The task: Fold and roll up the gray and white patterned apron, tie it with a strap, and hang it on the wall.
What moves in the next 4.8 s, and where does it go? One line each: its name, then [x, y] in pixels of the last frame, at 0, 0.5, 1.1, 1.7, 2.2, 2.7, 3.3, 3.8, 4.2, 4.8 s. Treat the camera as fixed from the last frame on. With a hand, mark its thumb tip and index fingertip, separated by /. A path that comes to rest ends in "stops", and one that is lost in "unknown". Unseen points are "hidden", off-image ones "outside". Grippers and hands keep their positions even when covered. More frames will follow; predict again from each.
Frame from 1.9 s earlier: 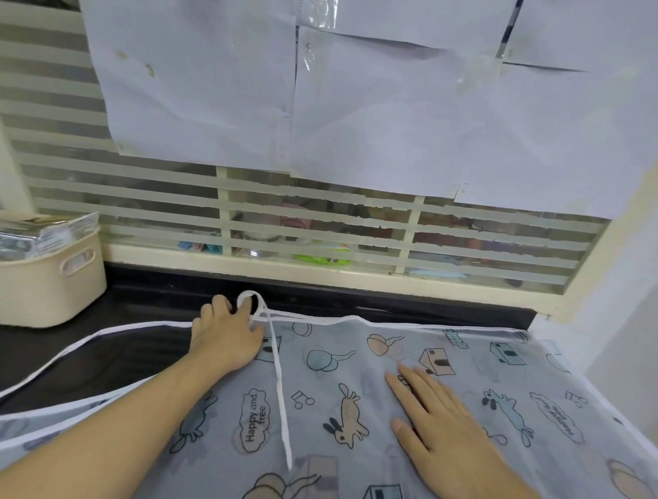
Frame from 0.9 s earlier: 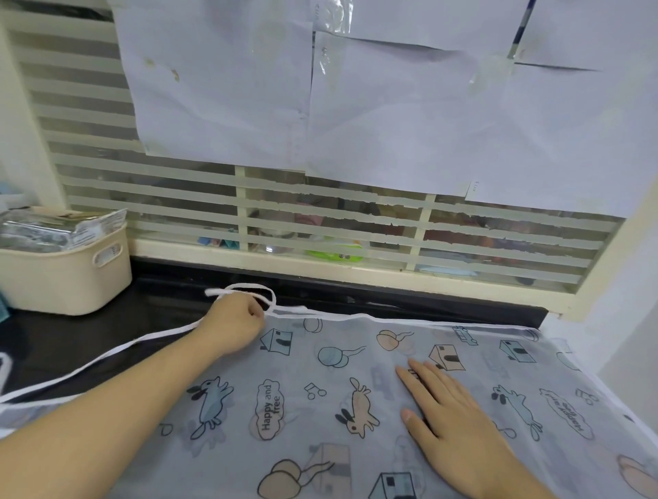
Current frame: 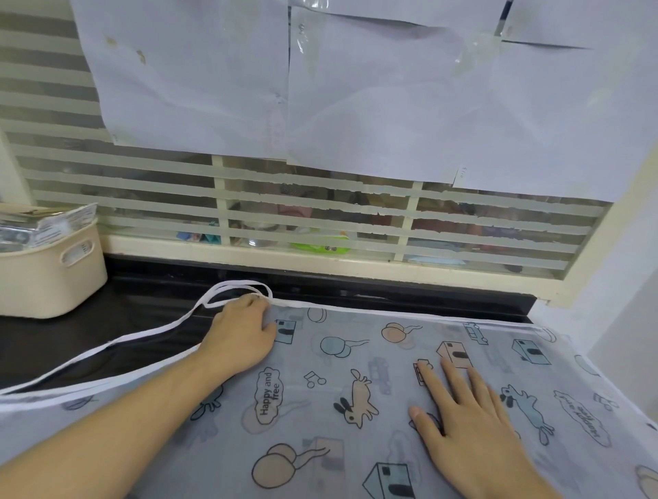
gray and white patterned apron: [344, 406] [354, 411] [375, 414] [383, 427] [388, 440] [368, 454] [303, 444] [317, 451] [327, 430] [350, 466]
left hand: [273, 320]/[270, 304] [320, 352]/[316, 318] [315, 356]/[317, 317] [317, 366]/[318, 331] [323, 373]/[326, 333] [347, 417]/[343, 362] [170, 425]/[196, 378] [256, 386]/[273, 339] [278, 321]/[278, 327] [354, 498]/[357, 418]
right hand: [420, 406]/[422, 353] [398, 392]/[411, 341] [451, 388]/[454, 348] [485, 410]/[490, 368] [493, 431]/[497, 383] [462, 417]/[463, 358] [377, 436]/[373, 382] [376, 437]/[372, 384] [381, 445]/[368, 387] [383, 465]/[392, 391]

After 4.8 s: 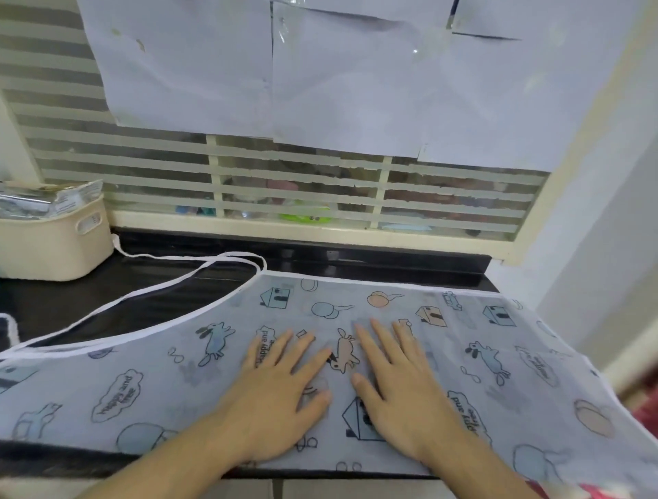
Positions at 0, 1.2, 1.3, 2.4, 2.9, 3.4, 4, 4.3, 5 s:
gray and white patterned apron: [329, 370] [383, 385] [384, 394] [356, 389] [328, 343] [334, 351] [327, 352] [309, 349] [328, 350]
left hand: [332, 391]/[335, 339] [266, 397]/[273, 407] [243, 394]/[259, 409] unknown
right hand: [354, 368]/[362, 317] [624, 469]/[603, 452] outside/[638, 454] [608, 411]/[598, 427] [585, 380]/[584, 397] [587, 377]/[589, 395] [358, 346]/[362, 313] [443, 349]/[437, 316] [433, 353]/[436, 322]

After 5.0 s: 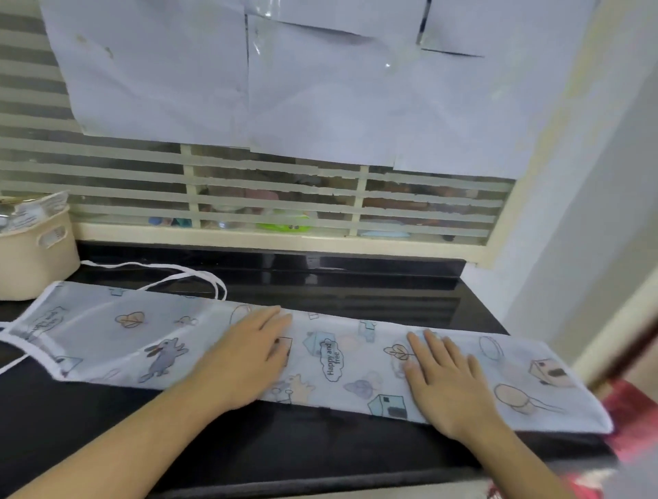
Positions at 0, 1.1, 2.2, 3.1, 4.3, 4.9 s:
gray and white patterned apron: [308, 360] [354, 369] [267, 350] [258, 374] [227, 370] [241, 372]
left hand: [284, 337]/[290, 305] [385, 376]/[367, 327] [326, 349]/[323, 346] [313, 320]/[331, 327] [257, 377]/[264, 353] [197, 348]/[207, 342]
right hand: [412, 357]/[414, 327] [594, 410]/[598, 418] [337, 403]/[327, 366] [365, 351]/[347, 323] [313, 381]/[273, 367] [339, 429]/[340, 353]

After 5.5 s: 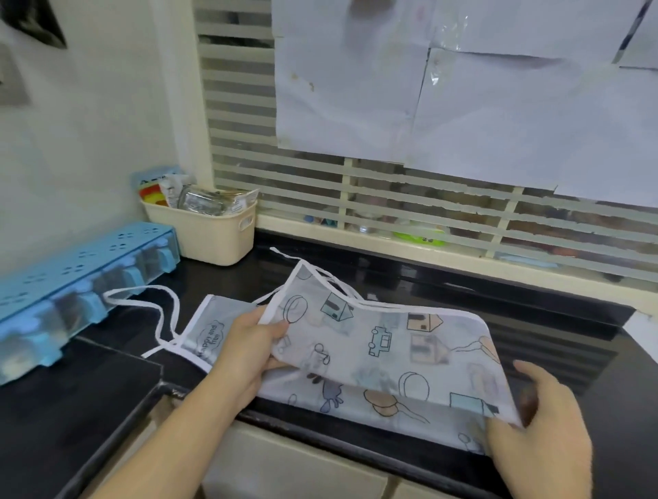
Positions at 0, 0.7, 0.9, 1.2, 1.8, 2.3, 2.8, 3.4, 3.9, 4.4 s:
gray and white patterned apron: [355, 365] [338, 373] [339, 369] [334, 367] [333, 374] [340, 369] [429, 381] [449, 382] [456, 383] [482, 370]
left hand: [286, 329]/[296, 317] [212, 341]/[224, 319] [215, 357]/[215, 324] [355, 364]/[352, 319] [330, 364]/[322, 325] [336, 365]/[321, 325] [418, 374]/[399, 332] [438, 377]/[420, 333] [436, 369]/[420, 335] [522, 428]/[524, 433]
right hand: [482, 389]/[504, 368] [482, 454]/[462, 389] [484, 461]/[458, 397] [468, 448]/[446, 382] [419, 378]/[423, 341] [460, 392]/[482, 402] [599, 431]/[603, 447] [448, 381]/[451, 345] [436, 423]/[431, 395] [551, 372]/[542, 371]

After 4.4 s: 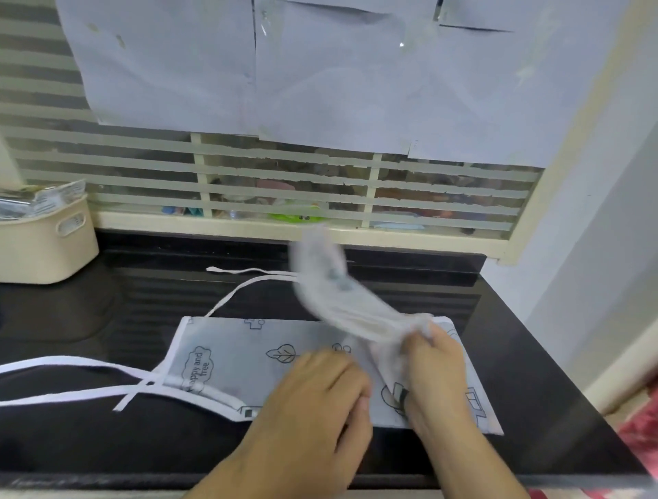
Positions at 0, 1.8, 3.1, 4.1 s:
gray and white patterned apron: [334, 350] [344, 361] [312, 366] [313, 368]
left hand: [362, 404]/[362, 410] [358, 437]/[384, 436] [197, 369]/[179, 334] [322, 371]/[309, 326]
right hand: [403, 334]/[394, 335] [452, 342]/[447, 328] [358, 416]/[345, 366] [440, 367]/[449, 352]

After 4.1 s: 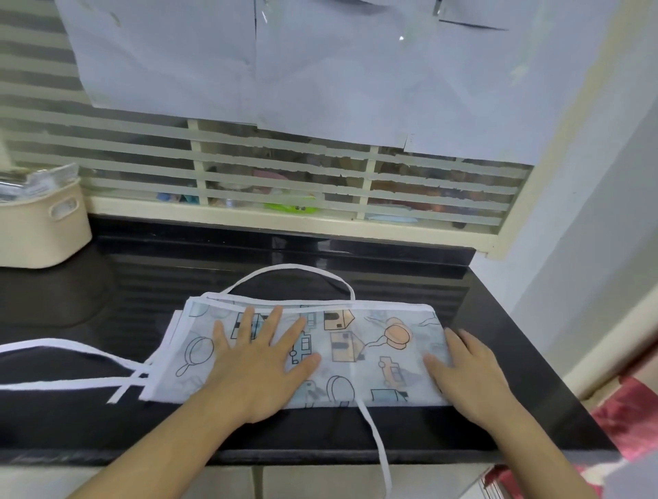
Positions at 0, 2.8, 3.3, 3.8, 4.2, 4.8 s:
gray and white patterned apron: [308, 353] [220, 339] [218, 336] [224, 356] stops
right hand: [430, 353]/[439, 339] [281, 406]/[277, 329] [291, 393]/[284, 334] [274, 413]/[277, 343] [255, 339]/[246, 310] [264, 351]/[285, 306]

